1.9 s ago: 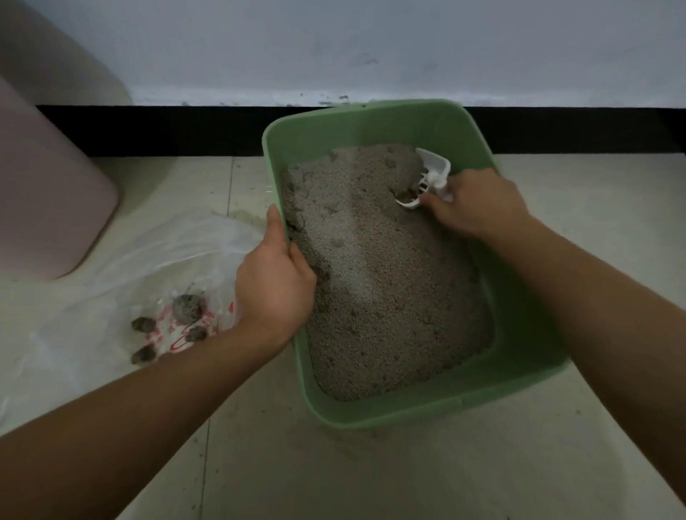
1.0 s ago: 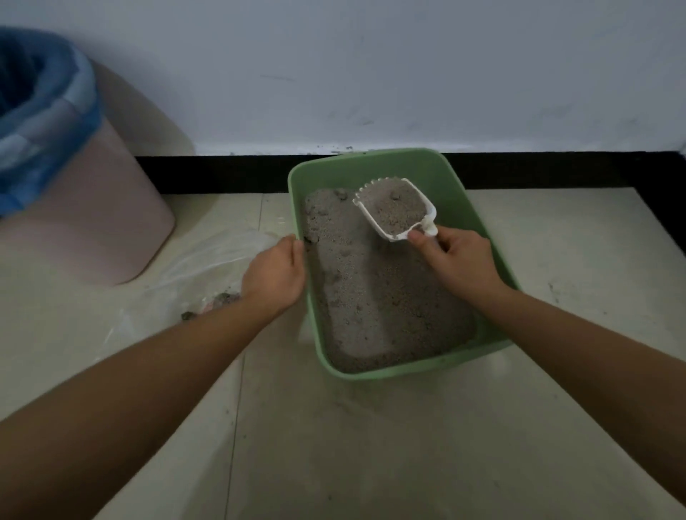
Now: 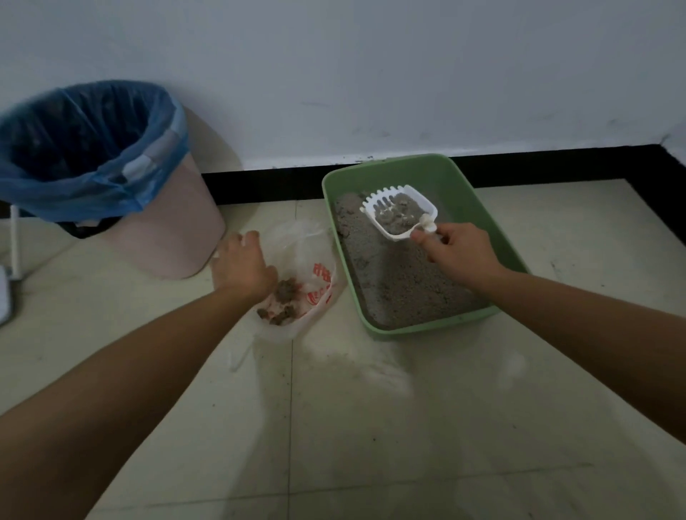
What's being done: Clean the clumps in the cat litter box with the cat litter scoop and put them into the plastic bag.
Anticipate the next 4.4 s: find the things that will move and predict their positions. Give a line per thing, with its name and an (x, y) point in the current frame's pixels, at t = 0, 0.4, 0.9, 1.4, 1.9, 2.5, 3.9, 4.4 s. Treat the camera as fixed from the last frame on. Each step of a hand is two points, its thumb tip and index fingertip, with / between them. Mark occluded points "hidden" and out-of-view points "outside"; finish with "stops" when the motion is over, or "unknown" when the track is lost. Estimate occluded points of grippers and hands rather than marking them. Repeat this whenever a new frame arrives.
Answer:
white slotted litter scoop: (401, 213) (401, 216) (385, 238) (378, 249) (300, 249) (399, 224) (367, 195) (381, 218)
left hand: (272, 267)/(253, 236) (251, 254)/(250, 266) (262, 240)/(258, 248) (261, 240)/(259, 253) (252, 241)/(252, 257) (302, 213)/(297, 208) (339, 227)/(327, 214) (338, 223)/(332, 217)
right hand: (417, 228)/(429, 250) (415, 237)/(417, 252) (403, 254)/(403, 252) (396, 267)/(401, 278) (338, 262)/(339, 264) (415, 227)/(436, 235) (381, 200)/(380, 199) (399, 223)/(398, 229)

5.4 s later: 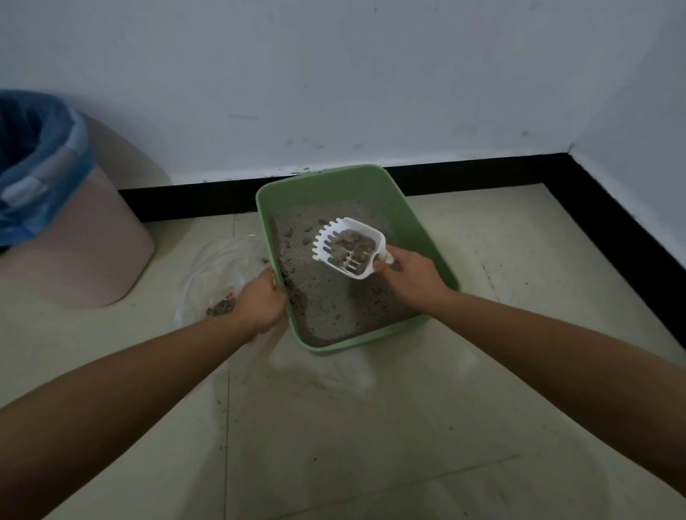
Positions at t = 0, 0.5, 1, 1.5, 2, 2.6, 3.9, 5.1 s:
white slotted litter scoop: (352, 248) (334, 296) (330, 301) (323, 287) (231, 266) (342, 245) (320, 224) (354, 290)
clear plastic bag with red print: (220, 287) (220, 287) (220, 287) (220, 287) (232, 313) (234, 317) (237, 325) (237, 325)
left hand: (281, 282)/(285, 271) (270, 297)/(284, 277) (267, 299)/(285, 280) (236, 243)/(235, 219) (193, 268)/(176, 246) (227, 241)/(219, 224) (270, 257)/(273, 250) (271, 267)/(281, 254)
right hand: (375, 258)/(372, 254) (361, 297)/(357, 289) (358, 297)/(352, 291) (352, 289)/(348, 284) (256, 270)/(260, 272) (360, 235)/(373, 236) (350, 231)/(343, 215) (376, 283)/(393, 282)

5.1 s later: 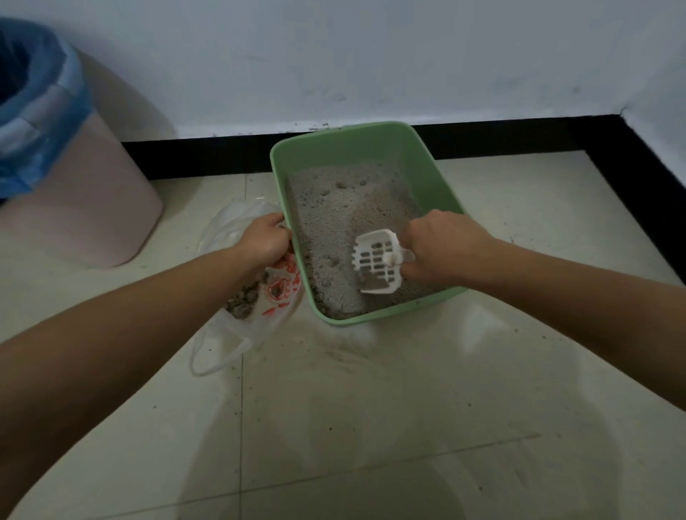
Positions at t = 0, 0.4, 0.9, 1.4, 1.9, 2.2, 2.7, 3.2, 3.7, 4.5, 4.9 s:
white slotted litter scoop: (378, 261) (360, 283) (337, 266) (323, 221) (347, 196) (357, 208) (359, 211) (308, 228) (259, 232) (368, 280) (349, 290)
clear plastic bag with red print: (252, 292) (252, 292) (252, 292) (252, 292) (252, 292) (252, 292) (252, 292) (247, 284) (246, 287) (235, 261) (235, 261)
left hand: (287, 233)/(298, 219) (290, 227)/(296, 217) (288, 230)/(293, 220) (287, 230)/(291, 217) (292, 231)/(302, 240) (300, 262)/(308, 268) (276, 266)/(287, 251) (207, 247)/(195, 204) (198, 242)/(189, 212) (298, 240)/(293, 242) (292, 238)/(300, 255)
right hand: (403, 254)/(421, 253) (382, 269)/(404, 266) (354, 272)/(353, 276) (329, 237)/(331, 226) (367, 228)/(366, 220) (382, 239)/(379, 221) (386, 241)/(384, 224) (335, 256)/(333, 247) (297, 267)/(290, 250) (381, 264)/(406, 260) (357, 279)/(380, 280)

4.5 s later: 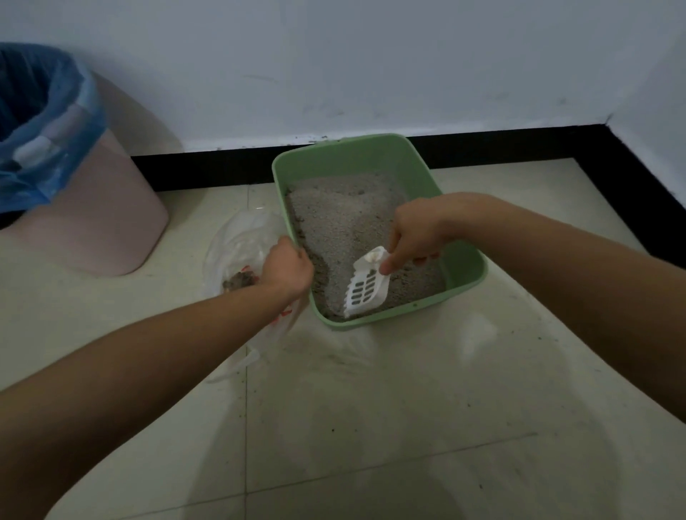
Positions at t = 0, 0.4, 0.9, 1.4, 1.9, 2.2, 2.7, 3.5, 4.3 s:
white slotted litter scoop: (368, 283) (349, 293) (331, 255) (316, 213) (326, 208) (348, 204) (370, 216) (379, 273) (367, 272)
left hand: (300, 246)/(294, 249) (294, 245)/(302, 261) (279, 236)/(290, 239) (284, 241)/(294, 247) (285, 244)/(295, 251) (296, 248)/(301, 263) (305, 274)/(317, 291) (300, 283)/(313, 299) (287, 276)/(297, 282)
right hand: (379, 267)/(403, 264) (356, 283)/(379, 283) (341, 277)/(346, 279) (316, 226)/(322, 239) (339, 232)/(341, 249) (369, 235)/(361, 222) (393, 253)/(385, 240) (404, 309)/(405, 283) (391, 305)/(389, 282)

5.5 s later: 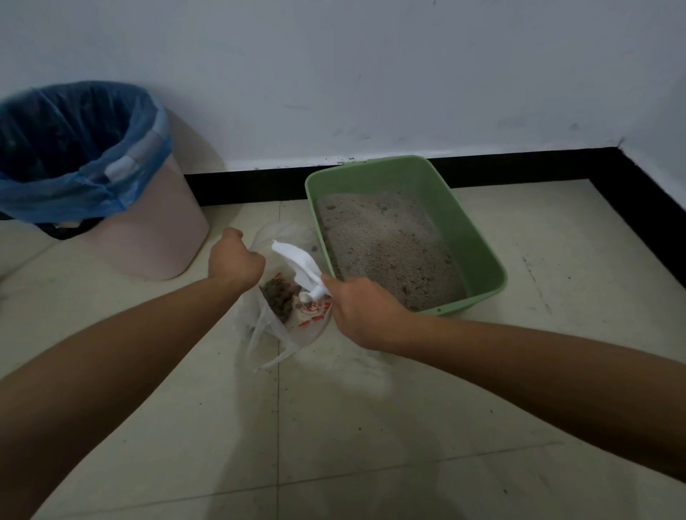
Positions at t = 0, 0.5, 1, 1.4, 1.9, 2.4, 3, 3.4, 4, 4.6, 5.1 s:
white slotted litter scoop: (302, 268) (393, 200) (397, 193) (354, 203) (424, 210) (416, 200) (407, 194) (438, 235) (401, 227) (423, 237) (447, 263)
left hand: (250, 258)/(236, 234) (308, 227)/(295, 215) (320, 237)/(312, 215) (317, 229)/(311, 216) (328, 237)/(314, 228) (330, 250)/(315, 232) (326, 256)/(311, 233) (329, 251)/(313, 235) (327, 267)/(326, 267) (320, 274)/(325, 275) (321, 274)/(323, 271)
right hand: (335, 295)/(323, 270) (412, 217)/(409, 216) (403, 202)/(405, 203) (369, 210)/(367, 208) (440, 200)/(445, 200) (437, 211)/(445, 206) (432, 199)/(433, 193) (465, 222)/(469, 229) (425, 223)/(431, 215) (435, 240)/(443, 220) (454, 265)/(462, 240)

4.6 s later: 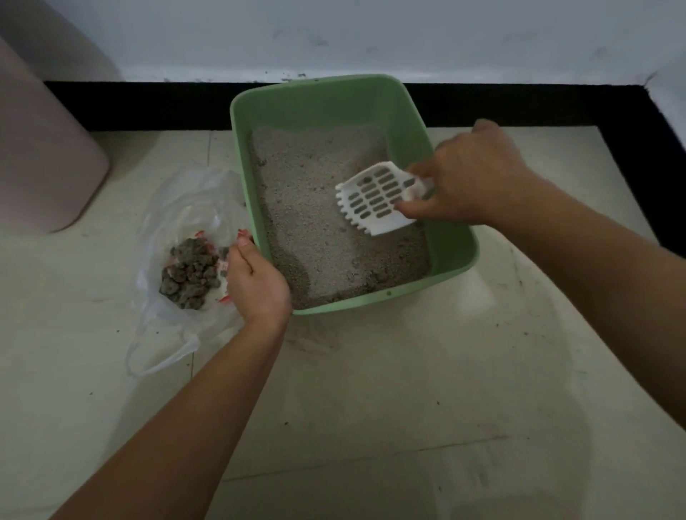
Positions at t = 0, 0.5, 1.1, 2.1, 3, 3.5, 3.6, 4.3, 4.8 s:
white slotted litter scoop: (378, 198) (410, 230) (353, 265) (354, 216) (356, 218) (363, 212) (363, 220) (276, 183) (216, 171)
clear plastic bag with red print: (189, 266) (189, 266) (189, 266) (189, 266) (189, 266) (189, 266) (189, 266) (189, 266) (202, 263)
left hand: (238, 241)/(251, 240) (240, 241)/(248, 235) (238, 242)/(249, 234) (239, 236)/(245, 232) (240, 236)/(249, 239) (244, 233)/(250, 241) (245, 232)/(251, 238) (166, 240)/(94, 188) (143, 219)/(120, 197)
right hand: (392, 205)/(408, 174) (417, 235)/(432, 201) (352, 265)/(359, 269) (388, 219)/(394, 234) (387, 232)/(388, 237) (394, 232)/(393, 229) (396, 233)/(395, 229) (303, 195)/(321, 212) (252, 176)/(248, 151)

